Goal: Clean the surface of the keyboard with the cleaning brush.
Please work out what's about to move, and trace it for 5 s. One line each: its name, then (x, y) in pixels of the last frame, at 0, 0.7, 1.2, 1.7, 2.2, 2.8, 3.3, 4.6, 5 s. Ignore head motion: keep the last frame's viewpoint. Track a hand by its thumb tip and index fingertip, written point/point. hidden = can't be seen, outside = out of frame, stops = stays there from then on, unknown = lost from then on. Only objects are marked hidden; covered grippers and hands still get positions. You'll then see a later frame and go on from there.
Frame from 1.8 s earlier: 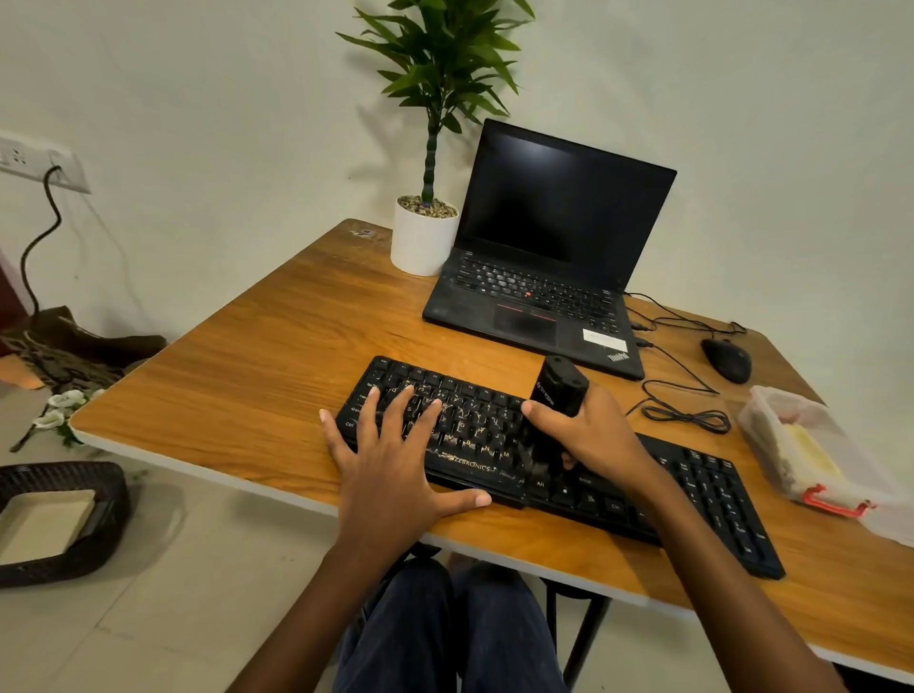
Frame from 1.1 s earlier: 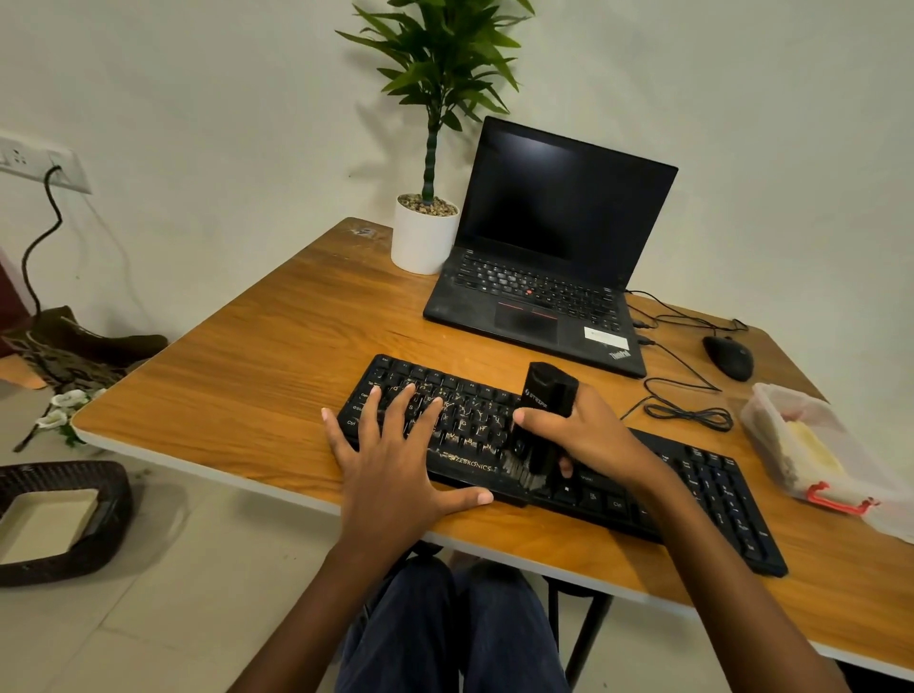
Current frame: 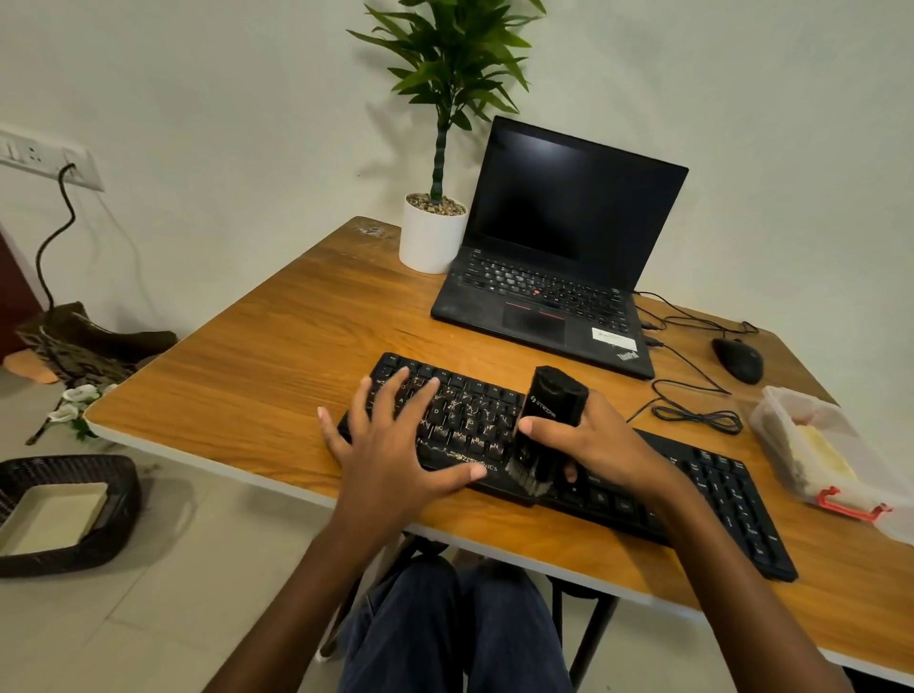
black cleaning brush: (546, 429) (538, 434) (472, 416) (446, 409) (547, 440) (550, 410) (532, 404) (521, 360) (520, 363)
left hand: (488, 469)/(434, 372) (428, 468)/(401, 358) (427, 468)/(395, 353) (426, 470)/(395, 355) (446, 467)/(407, 359) (468, 456)/(413, 369) (466, 457)/(409, 372) stops
right hand: (515, 423)/(522, 414) (503, 429)/(511, 412) (437, 407)/(449, 388) (412, 402)/(420, 383) (517, 423)/(524, 426) (528, 390)/(541, 397) (504, 393)/(521, 389) (495, 357)/(511, 356) (493, 358)/(508, 360)

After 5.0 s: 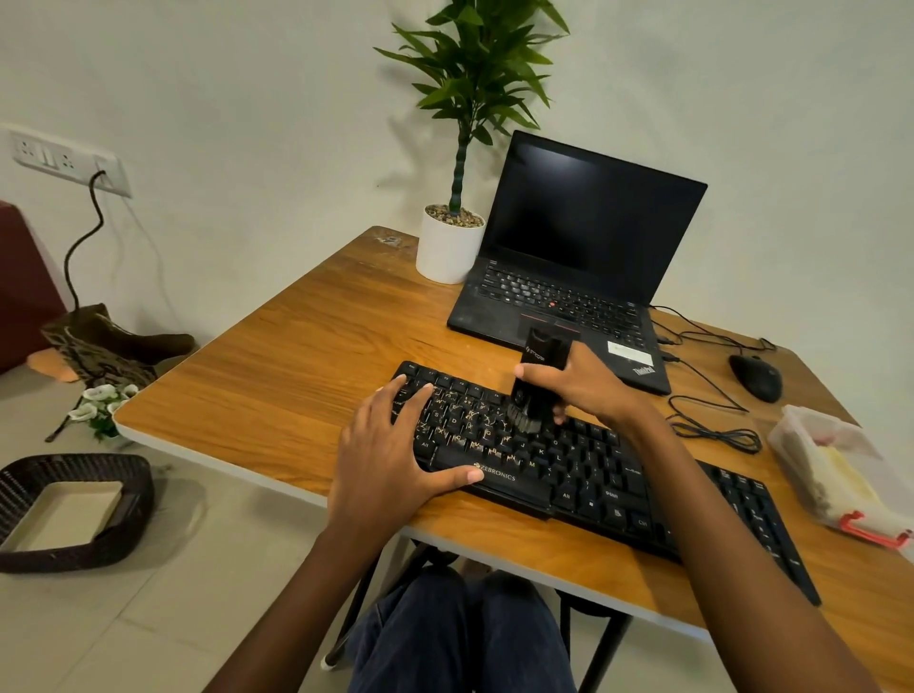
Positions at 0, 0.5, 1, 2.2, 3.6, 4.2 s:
black cleaning brush: (538, 376) (540, 377) (552, 402) (547, 412) (544, 407) (543, 390)
right hand: (511, 370)/(526, 373) (511, 361)/(531, 369) (521, 379)/(549, 384) (507, 427)/(536, 390) (508, 412)/(535, 387) (508, 401)/(532, 371)

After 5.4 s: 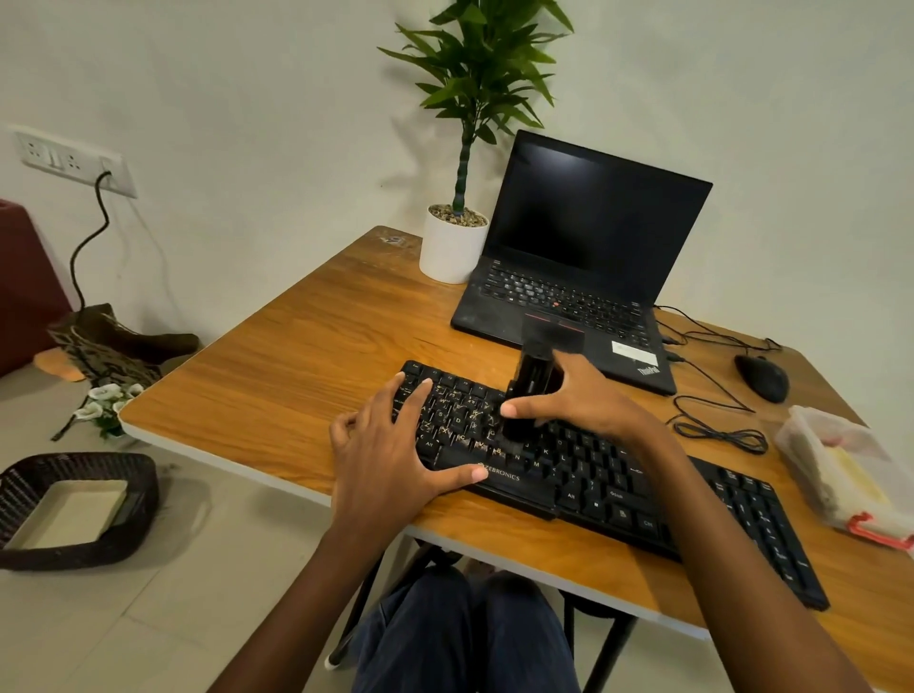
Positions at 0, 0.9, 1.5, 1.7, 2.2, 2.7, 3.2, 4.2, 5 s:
black cleaning brush: (530, 391) (533, 388) (523, 368) (518, 372) (519, 383) (525, 394) (525, 403) (593, 448) (558, 419)
left hand: (488, 461)/(424, 384) (486, 459)/(423, 388) (486, 460)/(423, 388) (486, 460)/(424, 386) (486, 459)/(424, 391) (488, 459)/(424, 389) (486, 457)/(422, 392) (486, 460)/(424, 384) (481, 489)/(431, 371)
right hand: (501, 402)/(511, 368) (509, 393)/(520, 367) (492, 383)/(509, 352) (485, 384)/(503, 351) (485, 394)/(501, 361) (493, 403)/(510, 366) (494, 414)/(508, 378) (566, 476)/(563, 430) (525, 428)/(540, 403)

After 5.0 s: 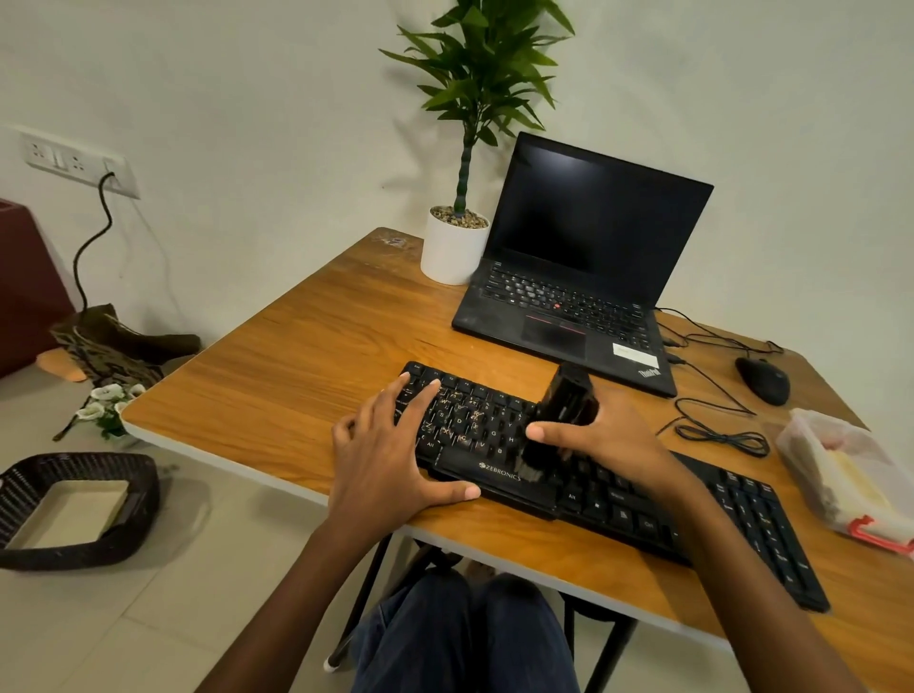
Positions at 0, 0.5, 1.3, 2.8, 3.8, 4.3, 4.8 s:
black cleaning brush: (558, 420) (506, 396) (501, 398) (518, 378) (497, 358) (503, 361) (516, 362)
left hand: (481, 490)/(432, 372) (485, 477)/(430, 374) stops
right hand: (526, 429)/(541, 404) (471, 407)/(491, 373) (471, 420)/(483, 381) (494, 387)/(505, 357) (467, 371)/(489, 339) (476, 365)/(498, 341) (488, 366)/(508, 340)

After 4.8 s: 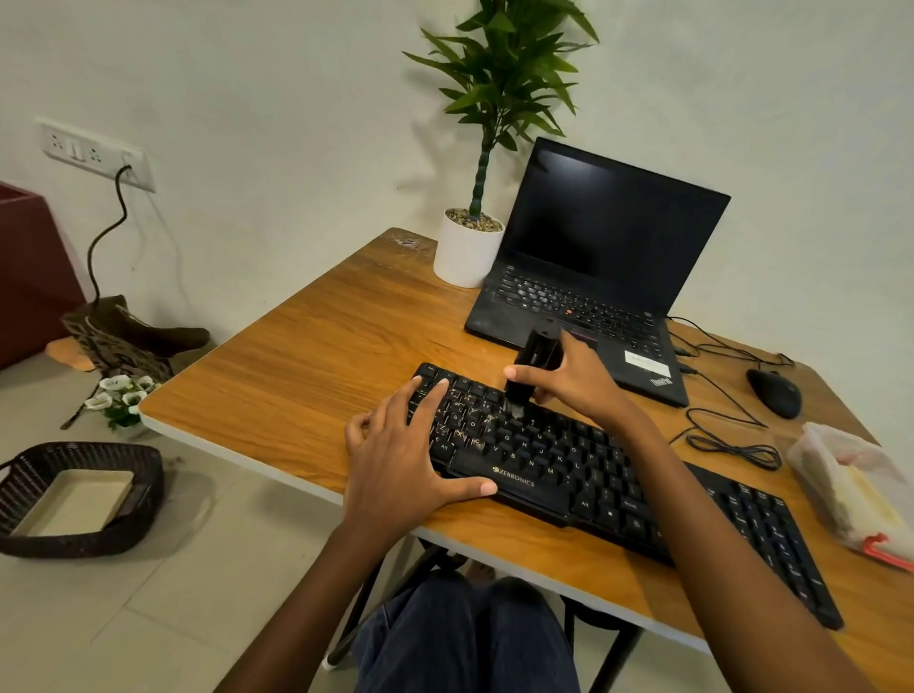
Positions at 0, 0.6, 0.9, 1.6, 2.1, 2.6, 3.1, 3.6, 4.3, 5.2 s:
black cleaning brush: (531, 367) (511, 375) (508, 380) (503, 376) (504, 382) (515, 392) (508, 405) (503, 399) (520, 388) (491, 358)
right hand: (504, 370)/(523, 345) (485, 380)/(505, 353) (479, 384)/(495, 353) (475, 385)/(491, 354) (479, 394)/(490, 359) (488, 401)/(500, 370) (481, 412)/(492, 388) (479, 403)/(486, 381) (497, 401)/(505, 378) (463, 363)/(485, 337)

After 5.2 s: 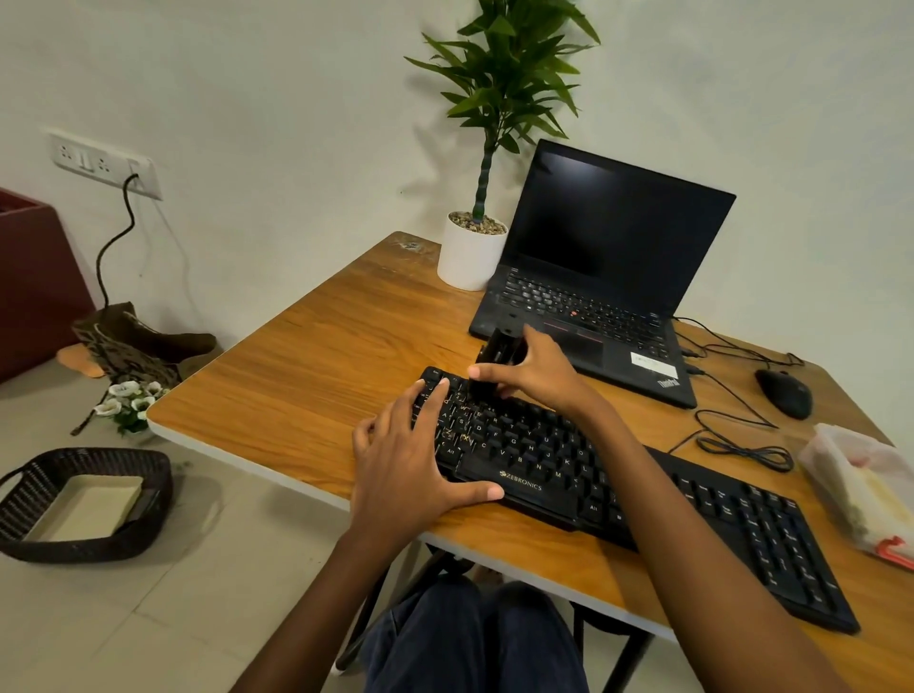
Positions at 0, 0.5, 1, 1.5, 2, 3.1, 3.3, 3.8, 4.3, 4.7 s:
black cleaning brush: (496, 361) (498, 355) (490, 351) (515, 359) (535, 376) (518, 384) (504, 381) (497, 373) (499, 387) (493, 401)
right hand: (468, 367)/(490, 340) (469, 366)/(488, 329) (458, 363)/(479, 324) (490, 360)/(511, 340) (514, 379)/(523, 366) (494, 371)/(506, 373) (485, 370)/(498, 372) (469, 368)/(484, 356) (471, 385)/(488, 379) (460, 401)/(479, 386)

